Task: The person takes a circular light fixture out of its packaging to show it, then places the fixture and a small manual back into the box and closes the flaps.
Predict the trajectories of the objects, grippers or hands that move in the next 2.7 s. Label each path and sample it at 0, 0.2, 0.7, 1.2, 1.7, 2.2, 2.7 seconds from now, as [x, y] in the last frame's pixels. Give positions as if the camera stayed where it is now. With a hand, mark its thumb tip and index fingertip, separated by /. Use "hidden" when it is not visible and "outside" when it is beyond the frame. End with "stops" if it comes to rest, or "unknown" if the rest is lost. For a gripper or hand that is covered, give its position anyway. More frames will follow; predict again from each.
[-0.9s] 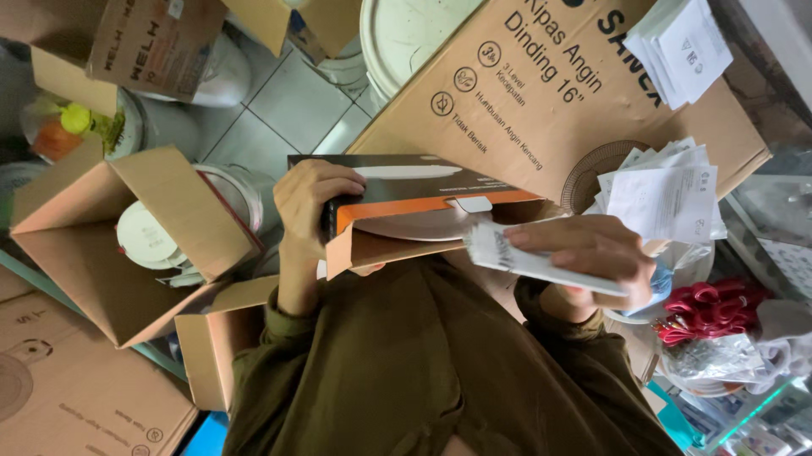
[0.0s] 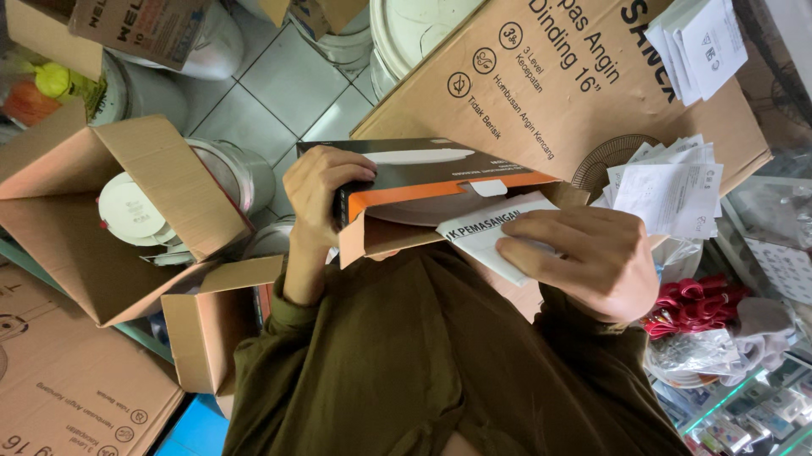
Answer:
folded white instruction manual: [505, 236] [504, 241] [518, 244] [517, 238] [514, 257] [537, 255] [543, 233]
round white light fixture: [431, 210] [432, 210] [438, 214] [447, 205] [460, 211] [472, 210] [463, 206]
left hand: [389, 202]/[364, 173] [388, 195]/[366, 173] [389, 192]/[370, 176] [400, 196]/[372, 172] [413, 201]/[383, 180] [422, 213]/[391, 186] [412, 209]/[379, 187]
right hand: [524, 263]/[509, 241] [513, 275]/[491, 245] [512, 274]/[483, 248] [525, 244]/[493, 230] [554, 243]/[500, 239] [560, 271]/[505, 236] [530, 257]/[484, 245]

